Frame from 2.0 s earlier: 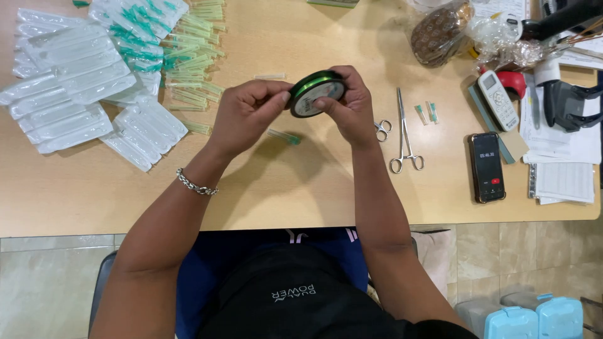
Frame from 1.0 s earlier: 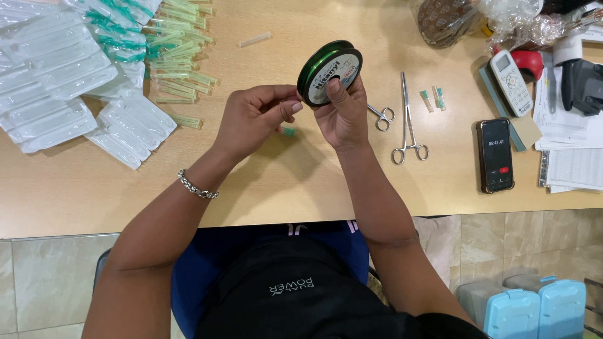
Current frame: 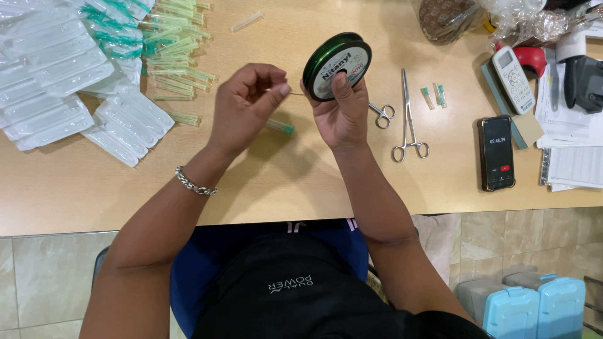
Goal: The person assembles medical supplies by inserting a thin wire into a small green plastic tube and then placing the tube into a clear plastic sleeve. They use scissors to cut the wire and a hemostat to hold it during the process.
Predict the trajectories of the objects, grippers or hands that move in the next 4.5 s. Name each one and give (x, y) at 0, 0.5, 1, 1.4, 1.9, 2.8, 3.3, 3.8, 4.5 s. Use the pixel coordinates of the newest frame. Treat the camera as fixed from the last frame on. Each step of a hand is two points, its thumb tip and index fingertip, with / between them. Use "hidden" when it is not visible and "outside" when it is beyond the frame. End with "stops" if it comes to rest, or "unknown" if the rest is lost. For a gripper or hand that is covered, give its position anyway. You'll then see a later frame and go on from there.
green spool of nylon line: (336, 67) (339, 66) (406, 46) (437, 45) (447, 45) (371, 207) (351, 203) (361, 165) (352, 61)
left hand: (288, 87)/(284, 76) (284, 89)/(289, 89) (266, 76)/(273, 88) (264, 77)/(273, 86) (251, 70)/(252, 80) unknown
right hand: (338, 71)/(342, 64) (341, 70)/(347, 61) (410, 56)/(410, 39) (441, 58)/(439, 40) (453, 58)/(452, 39) (365, 198)/(347, 185) (341, 175)/(329, 185) (346, 138)/(339, 145) (347, 24)/(342, 28)

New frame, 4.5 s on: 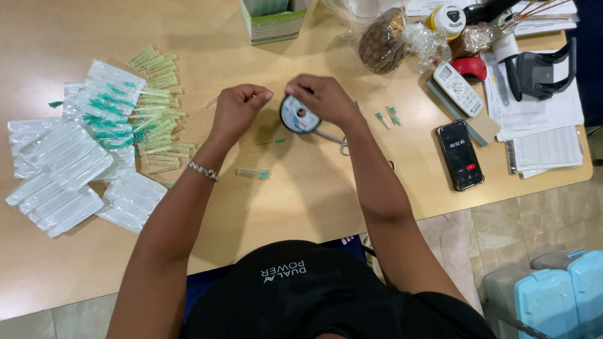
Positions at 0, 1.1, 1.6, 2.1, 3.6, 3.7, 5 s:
green spool of nylon line: (301, 113) (286, 95) stops
needle with green hub: (274, 141) (274, 141) (274, 141) (274, 141) hidden hidden (268, 119)
small steel scissors: (334, 139) (331, 142) (289, 122) (291, 121) (316, 136) stops
thin piece of nylon line: hidden hidden hidden hidden (279, 139) (280, 139) (321, 142)
left hand: (271, 95)/(271, 95) (258, 92)/(260, 93) (256, 90)/(259, 92) (256, 91)/(258, 92) (278, 137)/(283, 137) (278, 136)/(283, 137) (264, 123)/(266, 106)
right hand: (287, 89)/(285, 91) (346, 155)/(344, 141) (284, 124)/(290, 136) (279, 126)/(286, 129) (272, 148)/(278, 129) (276, 146)/(280, 133) (322, 144)/(326, 143)

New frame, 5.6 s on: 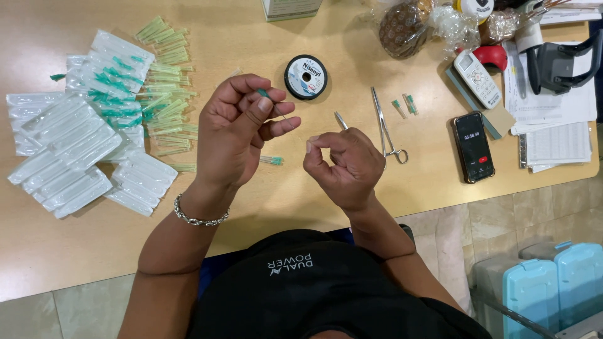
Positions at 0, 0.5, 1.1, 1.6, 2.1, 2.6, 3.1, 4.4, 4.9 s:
needle with green hub: (268, 98) (271, 106) (271, 106) (272, 107) (271, 107) (272, 107) (272, 107) (271, 102) (286, 109)
left hand: (267, 99)/(265, 86) (267, 104)/(265, 90) (268, 104)/(265, 90) (268, 105)/(266, 91) (268, 105)/(266, 91) (269, 105)/(267, 91) (269, 106)/(267, 92) (267, 101)/(263, 81) (283, 108)/(277, 83)
right hand: (311, 138)/(315, 139) (305, 140)/(308, 143) (302, 140)/(307, 143) (303, 139)/(308, 142) (304, 141)/(309, 144) (304, 140)/(309, 144) (305, 139)/(308, 144) (306, 144)/(327, 124) (302, 148)/(330, 121)

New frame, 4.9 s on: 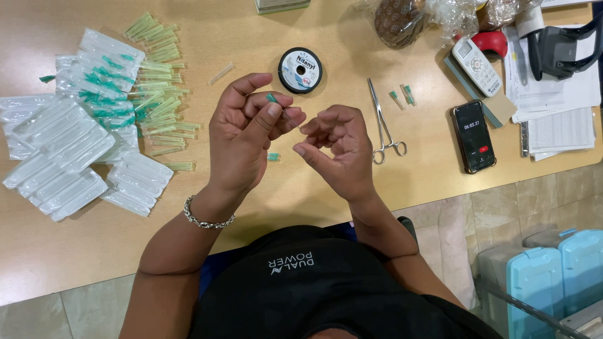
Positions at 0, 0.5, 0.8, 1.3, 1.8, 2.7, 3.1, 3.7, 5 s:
needle with green hub: (278, 105) (282, 105) (281, 104) (276, 102) (285, 107) (318, 129) (312, 122) (313, 124) (314, 133)
thin piece of nylon line: (303, 135) (307, 137) (310, 143) (303, 144) (301, 139) (317, 164) (324, 174) (318, 108) (340, 75)
left hand: (275, 104)/(268, 79) (278, 105)/(270, 81) (276, 103)/(268, 80) (275, 103)/(264, 80) (283, 107)/(272, 82) (318, 134)/(318, 123) (311, 123)/(311, 113) (314, 124)/(314, 115) (314, 131)/(314, 119)
right hand: (296, 144)/(324, 116) (300, 153)/(323, 124) (313, 147)/(323, 134) (312, 145)/(317, 138) (304, 141)/(320, 126) (452, 76)/(445, 79) (367, 82)/(365, 72) (315, 105)/(316, 100) (379, 59)/(377, 64)

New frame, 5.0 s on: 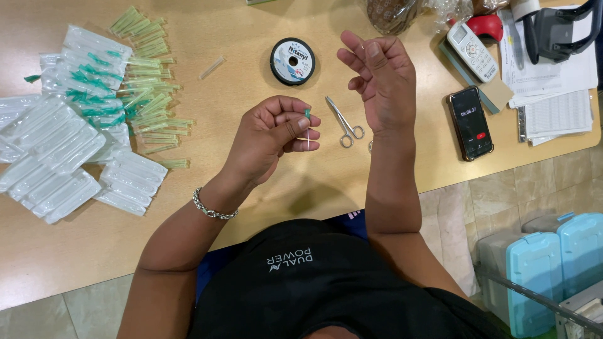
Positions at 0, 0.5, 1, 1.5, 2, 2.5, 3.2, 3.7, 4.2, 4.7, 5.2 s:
needle with green hub: (307, 124) (309, 126) (310, 126) (311, 128) (310, 127) (261, 88) (255, 109) (245, 98) (264, 96) (267, 98) (275, 100)
long steel hemostat: (376, 111) (376, 111) (376, 111) (376, 111) (376, 111) (376, 111) (375, 112) (386, 111) (282, 155) (283, 142) (284, 140)
left hand: (307, 122)/(306, 110) (309, 124)/(308, 113) (310, 125)/(309, 113) (311, 126)/(310, 114) (309, 125)/(309, 113) (257, 88)/(253, 80) (246, 107)/(239, 102) (238, 101)/(230, 97) (257, 99)/(247, 97) (264, 103)/(253, 99) (265, 102)/(267, 97)
right hand: (371, 45)/(369, 51) (371, 42)/(370, 48) (376, 38)/(375, 43) (382, 34)/(381, 39) (372, 36)/(369, 36) (358, 144)/(371, 129) (383, 150)/(397, 127) (344, 165)/(360, 149) (282, 218)/(274, 183) (273, 198)/(283, 184) (275, 194)/(288, 181)

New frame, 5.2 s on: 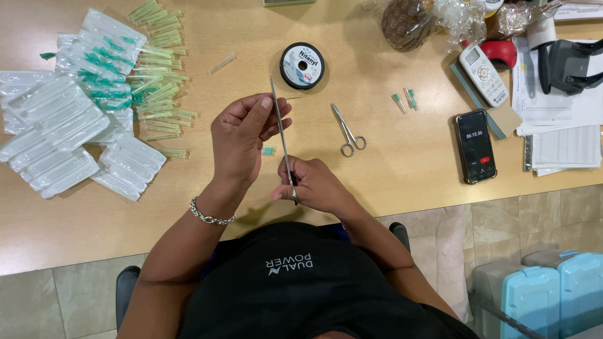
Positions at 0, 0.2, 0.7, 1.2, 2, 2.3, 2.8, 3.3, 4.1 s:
long steel hemostat: (283, 139) (283, 140) (284, 141) (284, 140) (285, 142) (284, 142) (287, 137) (286, 144) (396, 122)
right hand: (270, 194)/(286, 183) (272, 195)/(286, 184) (274, 200)/(288, 187) (276, 194)/(290, 187) (276, 198)/(290, 190) (276, 196)/(291, 191) (292, 199)/(295, 199) (277, 196)/(291, 190) (381, 162)/(394, 155)

